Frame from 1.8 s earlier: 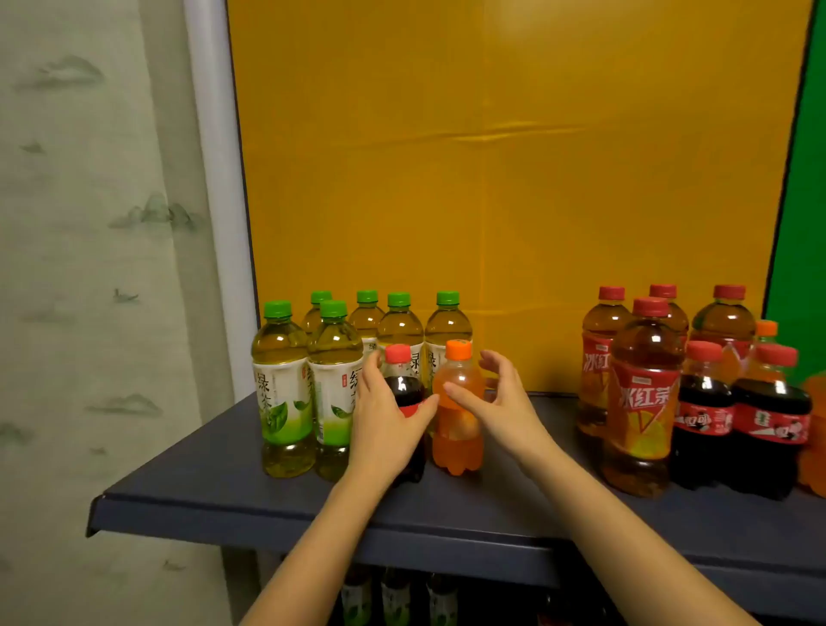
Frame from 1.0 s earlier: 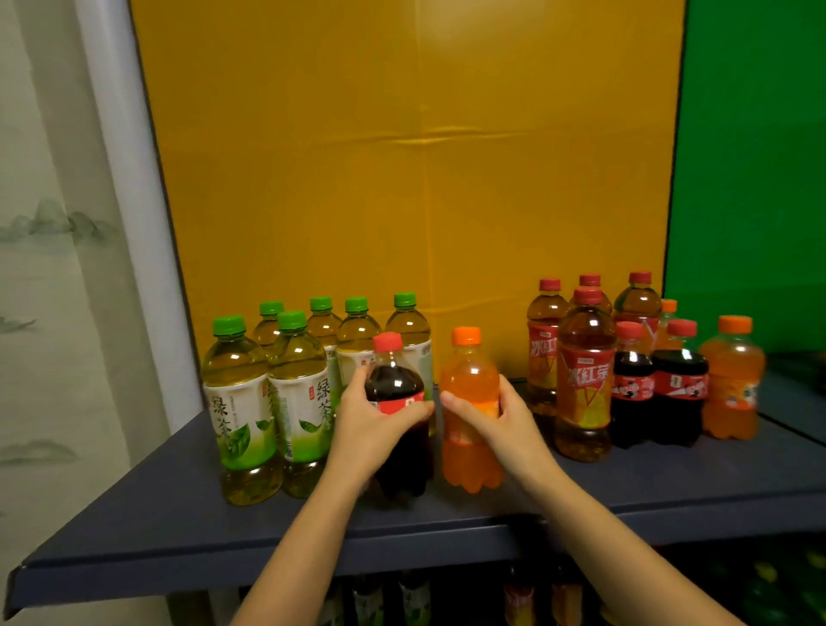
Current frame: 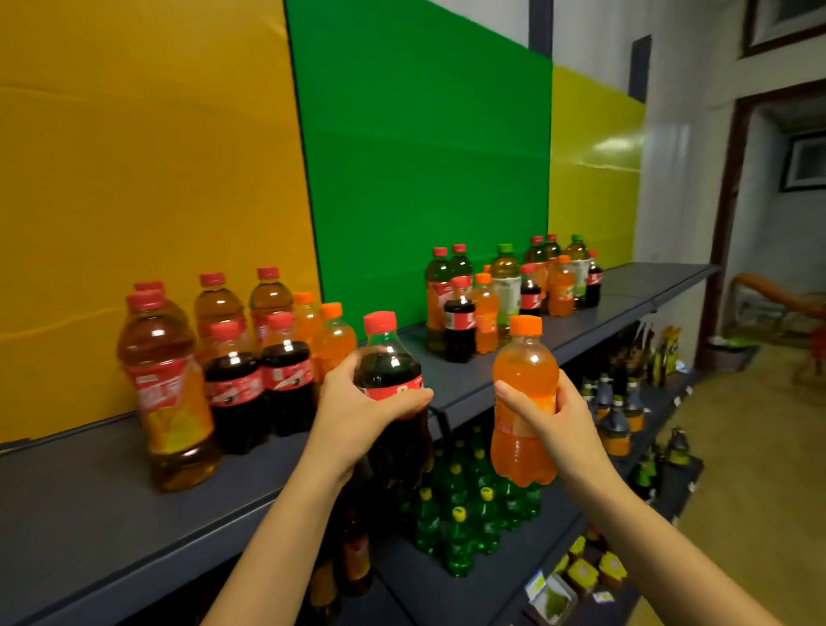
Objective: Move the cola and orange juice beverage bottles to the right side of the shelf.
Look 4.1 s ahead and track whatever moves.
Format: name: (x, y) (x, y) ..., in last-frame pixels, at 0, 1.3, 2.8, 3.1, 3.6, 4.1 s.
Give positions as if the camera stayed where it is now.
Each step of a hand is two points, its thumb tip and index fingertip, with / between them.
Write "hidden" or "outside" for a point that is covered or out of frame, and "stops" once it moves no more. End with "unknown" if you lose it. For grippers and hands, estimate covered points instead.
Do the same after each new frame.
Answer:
small cola bottle with red cap: (392, 400) (557, 298) (556, 291) (559, 289) (584, 281) (616, 275)
small orange juice bottle: (525, 400) (614, 291) (543, 292) stops
left hand: (431, 396)/(407, 359) (582, 292)/(565, 273) (587, 281)/(564, 267) (592, 278)/(568, 264) (621, 273)/(596, 261) (646, 267)/(624, 256)
right hand: (500, 388)/(513, 362) (606, 287)/(605, 277) (542, 292)/(530, 280) (533, 296)/(522, 280) (591, 297)/(584, 290) (645, 283)/(641, 282)

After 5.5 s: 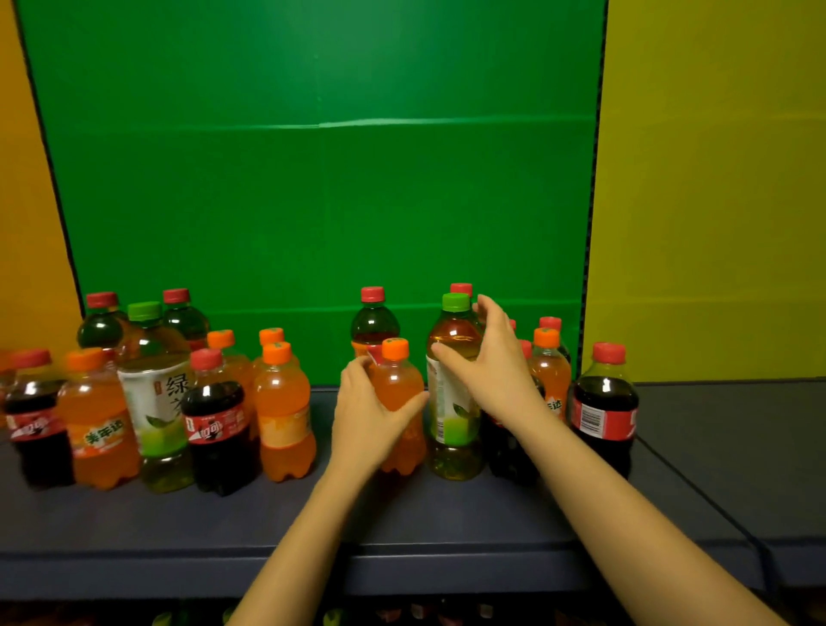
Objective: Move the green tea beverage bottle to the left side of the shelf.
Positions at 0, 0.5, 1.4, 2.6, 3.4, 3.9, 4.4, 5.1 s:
small orange juice bottle: (399, 405) (395, 408) (119, 455) (59, 444) stops
green tea bottle with green cap: (453, 387) (451, 388) (313, 422) outside outside outside outside outside
left hand: (425, 393)/(372, 355) (428, 406)/(381, 372) (169, 444)/(100, 412) outside outside outside outside outside
right hand: (431, 343)/(474, 290) (416, 363)/(461, 305) (267, 396)/(318, 314) outside outside outside outside outside

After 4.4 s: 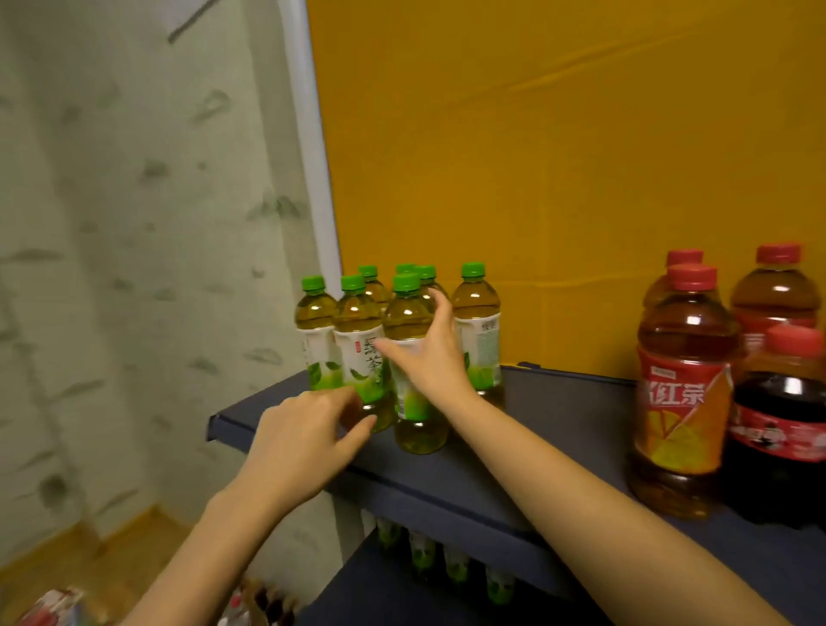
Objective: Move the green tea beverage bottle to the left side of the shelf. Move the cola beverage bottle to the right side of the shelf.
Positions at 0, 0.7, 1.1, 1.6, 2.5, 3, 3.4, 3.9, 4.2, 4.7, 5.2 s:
small cola bottle with red cap: (786, 423) (786, 423) (786, 423) (809, 427) outside hidden hidden hidden hidden hidden hidden
small cola bottle with red cap: (778, 428) (778, 428) (778, 428) outside hidden hidden hidden hidden hidden hidden hidden
left hand: (381, 409)/(367, 404) (706, 482)/(697, 433) outside/(788, 302) outside/(772, 316) outside unknown
right hand: (374, 338)/(429, 286) (784, 414)/(791, 356) outside outside unknown

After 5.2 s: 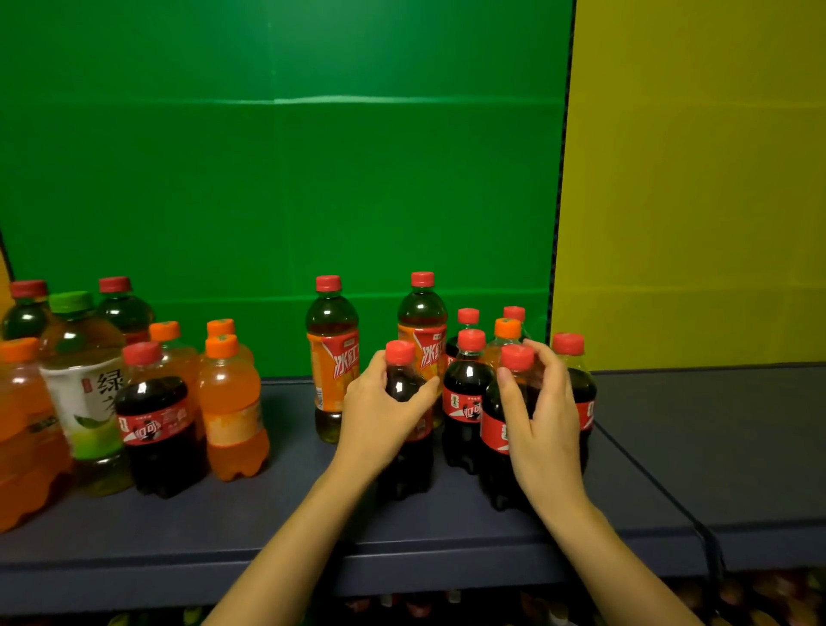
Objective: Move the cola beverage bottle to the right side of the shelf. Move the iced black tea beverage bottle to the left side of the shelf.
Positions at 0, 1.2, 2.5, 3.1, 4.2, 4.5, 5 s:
iced black tea bottle with red cap: (333, 358) (335, 359) outside hidden outside outside outside
iced black tea bottle with red cap: (422, 338) (416, 335) (168, 315) outside outside outside outside
left hand: (438, 376)/(421, 365) (369, 347)/(333, 328) outside unknown
right hand: (503, 370)/(516, 340) (392, 341)/(419, 313) (100, 198)/(148, 192) outside outside outside outside

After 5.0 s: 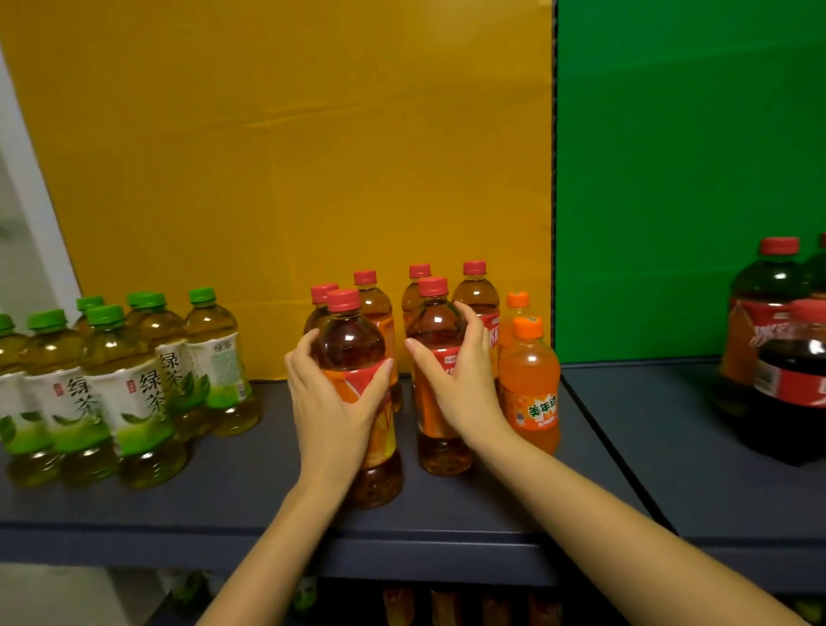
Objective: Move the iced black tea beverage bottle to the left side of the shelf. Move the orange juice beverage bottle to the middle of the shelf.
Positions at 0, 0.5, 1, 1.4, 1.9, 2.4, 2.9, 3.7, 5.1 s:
small orange juice bottle: (529, 386) (529, 386) (529, 386) (528, 388) (536, 366) (671, 358) outside outside (744, 398)
small orange juice bottle: (516, 314) (516, 314) (516, 314) (519, 321) (584, 321) outside outside outside outside
left hand: (398, 361)/(321, 322) (412, 366)/(362, 311) (583, 398)/(499, 322) (575, 393)/(519, 349) (588, 365)/(527, 323) (734, 370)/(685, 326) outside outside outside/(795, 293)
right hand: (407, 339)/(453, 294) (457, 347)/(467, 292) (546, 329)/(559, 297) (502, 354)/(521, 318) (556, 327)/(582, 297) outside outside outside outside

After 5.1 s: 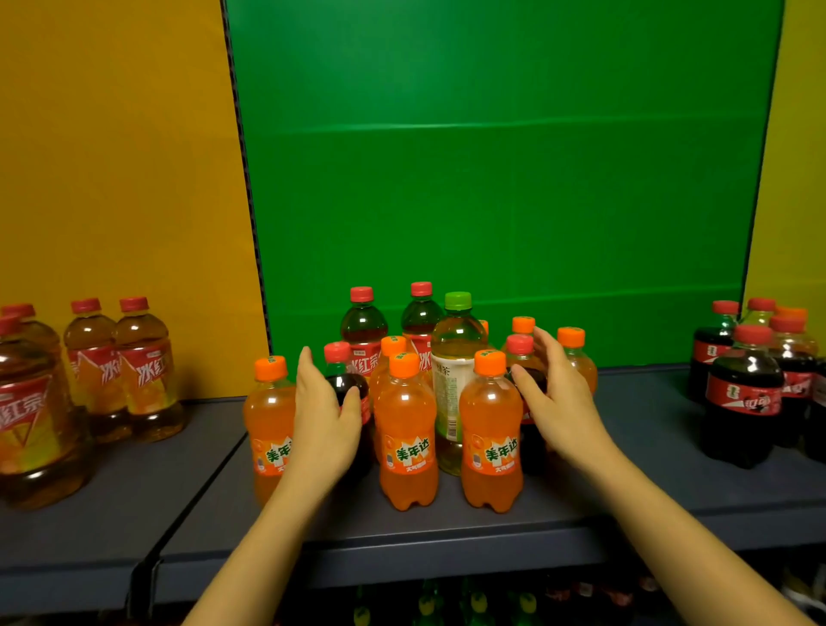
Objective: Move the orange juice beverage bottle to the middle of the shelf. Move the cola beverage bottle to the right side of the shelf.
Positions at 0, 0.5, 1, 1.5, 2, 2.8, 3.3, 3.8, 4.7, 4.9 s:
small cola bottle with red cap: (346, 400) (346, 403) (348, 382) (341, 261) (621, 330) (737, 406) (697, 389) (729, 381) (739, 385) (739, 385)
small cola bottle with red cap: (527, 394) (526, 399) (530, 384) (588, 289) outside outside outside outside stops
small orange juice bottle: (795, 323) (795, 323) (795, 323) (795, 323) (795, 323) (795, 323) (795, 323) (795, 323) (815, 288) outside
left hand: (355, 383)/(306, 338) (369, 385)/(335, 370) (374, 355)/(337, 328) (366, 224)/(319, 203) (663, 286)/(614, 258) (756, 383)/(700, 347) (706, 371)/(669, 337) (747, 364)/(686, 332) (752, 361)/(685, 326) (754, 346)/(709, 330)
right hand: (511, 364)/(526, 323) (500, 356)/(512, 341) (511, 334)/(523, 316) (596, 221)/(613, 197) outside outside outside outside/(822, 268) (796, 245)/(792, 246) outside

